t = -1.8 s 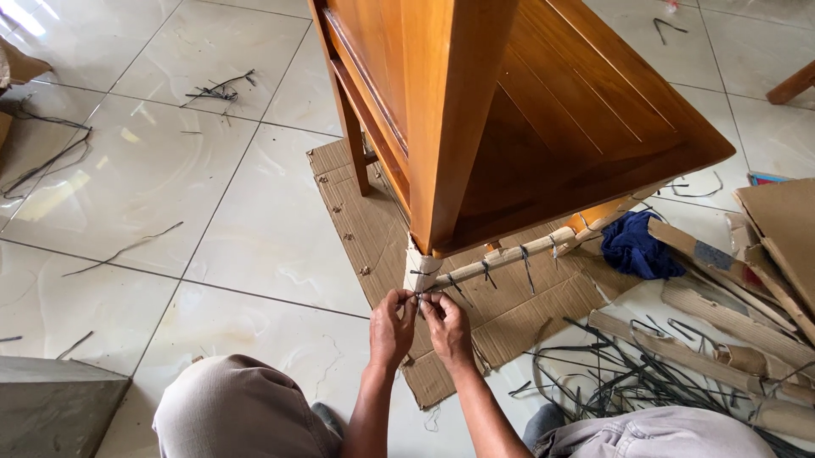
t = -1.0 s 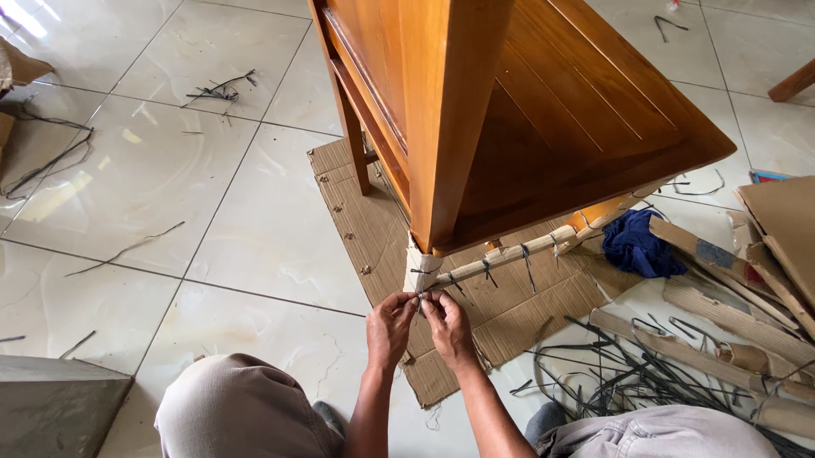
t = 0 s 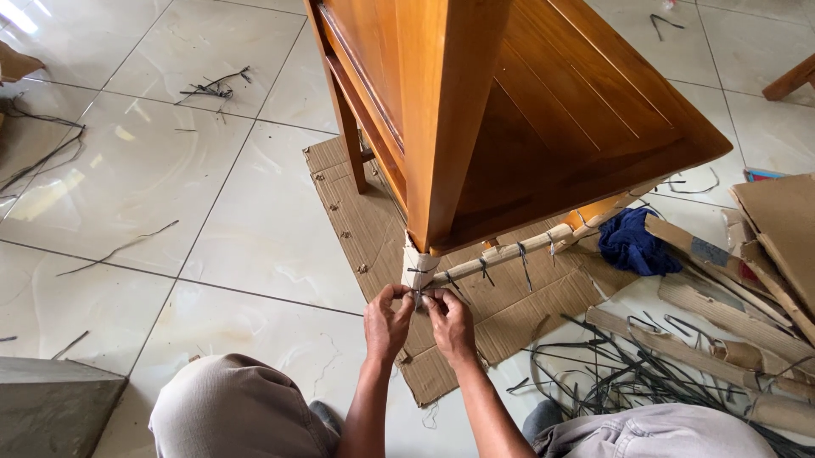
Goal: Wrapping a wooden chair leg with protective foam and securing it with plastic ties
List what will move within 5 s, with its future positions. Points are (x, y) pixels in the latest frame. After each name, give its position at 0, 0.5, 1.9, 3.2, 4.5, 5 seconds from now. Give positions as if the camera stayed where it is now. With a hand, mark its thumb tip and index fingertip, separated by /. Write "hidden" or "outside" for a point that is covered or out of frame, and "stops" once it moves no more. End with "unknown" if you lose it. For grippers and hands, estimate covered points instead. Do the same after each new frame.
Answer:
left hand: (409, 297)/(411, 295) (415, 298)/(418, 295) (417, 296)/(417, 293) (410, 292)/(411, 291) (389, 292)/(409, 294) (410, 295)/(412, 298)

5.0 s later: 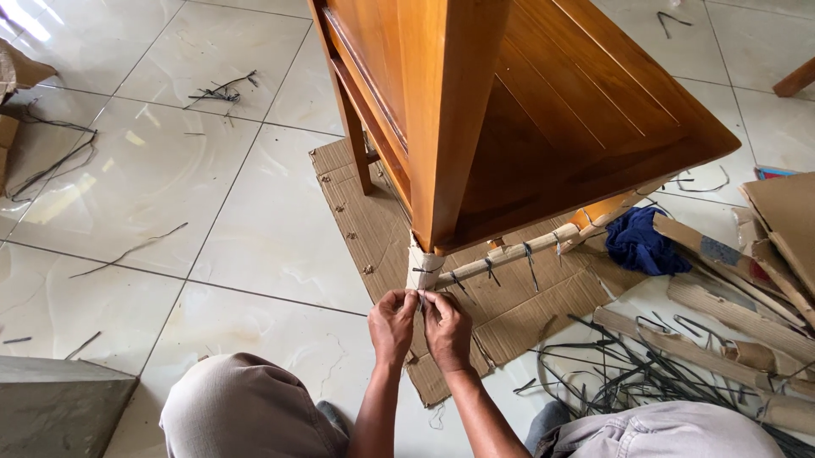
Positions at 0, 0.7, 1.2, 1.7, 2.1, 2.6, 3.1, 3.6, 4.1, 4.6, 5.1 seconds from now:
right hand: (424, 301)/(417, 294) (426, 299)/(424, 297) (420, 303)/(418, 297) (421, 305)/(417, 296) (423, 300)/(421, 296) (428, 299)/(422, 297) (425, 299)/(421, 299) (430, 297)/(431, 294) (425, 316)/(423, 308) (424, 319)/(423, 320) (418, 332)/(420, 336)

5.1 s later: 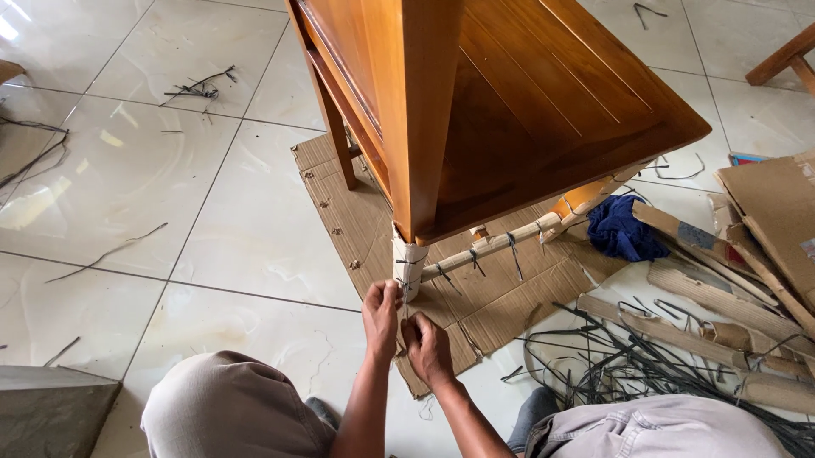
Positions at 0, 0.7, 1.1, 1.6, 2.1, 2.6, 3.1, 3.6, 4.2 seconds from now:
thin dark plastic tie: hidden hidden (526, 346) (461, 332) (452, 341) (430, 345) (372, 251) (394, 303) (386, 309)
left hand: (393, 282)/(400, 290) (436, 354)/(437, 361) (441, 359)/(439, 366) (448, 336)/(453, 349) (444, 327)/(444, 330) (413, 317)/(414, 321) (382, 284)/(385, 285) (388, 280)/(390, 284) (390, 290)/(393, 279)
right hand: (406, 326)/(409, 330) (490, 350)/(497, 344) (511, 364)/(518, 358) (470, 332)/(465, 328) (446, 341)/(445, 339) (427, 344)/(426, 344) (466, 341)/(462, 347) (432, 288)/(429, 293) (422, 297)/(420, 300)

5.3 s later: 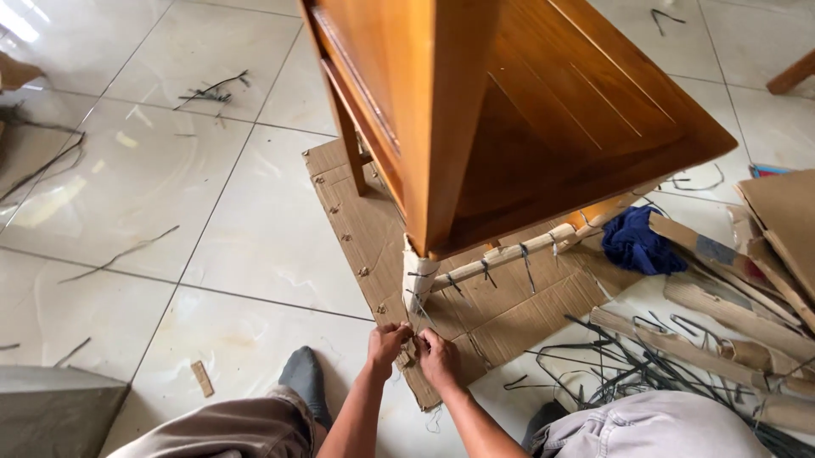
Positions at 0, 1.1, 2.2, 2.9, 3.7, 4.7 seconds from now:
thin dark plastic tie: (414, 333) (412, 329) (409, 318) (410, 319) (406, 310) (410, 310)
left hand: (408, 325)/(410, 333) (415, 337)/(416, 337) (398, 310)/(404, 325) (405, 320)/(412, 316) (391, 314)/(392, 314) (389, 320)/(389, 320)
right hand: (415, 340)/(420, 345) (410, 324)/(414, 319) (416, 324)/(417, 324) (413, 321)/(416, 331) (422, 319)/(423, 322) (432, 322)/(432, 321)

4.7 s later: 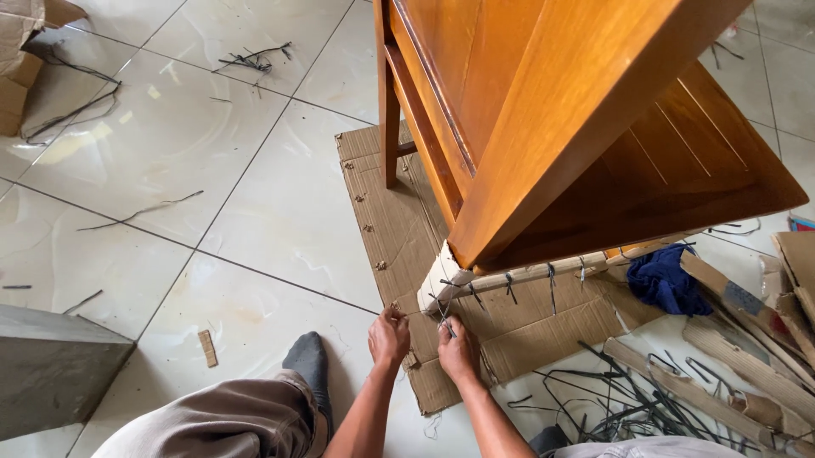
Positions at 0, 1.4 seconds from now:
thin dark plastic tie: (424, 314) (432, 332)
left hand: (403, 320)/(402, 320) (431, 338)/(429, 345)

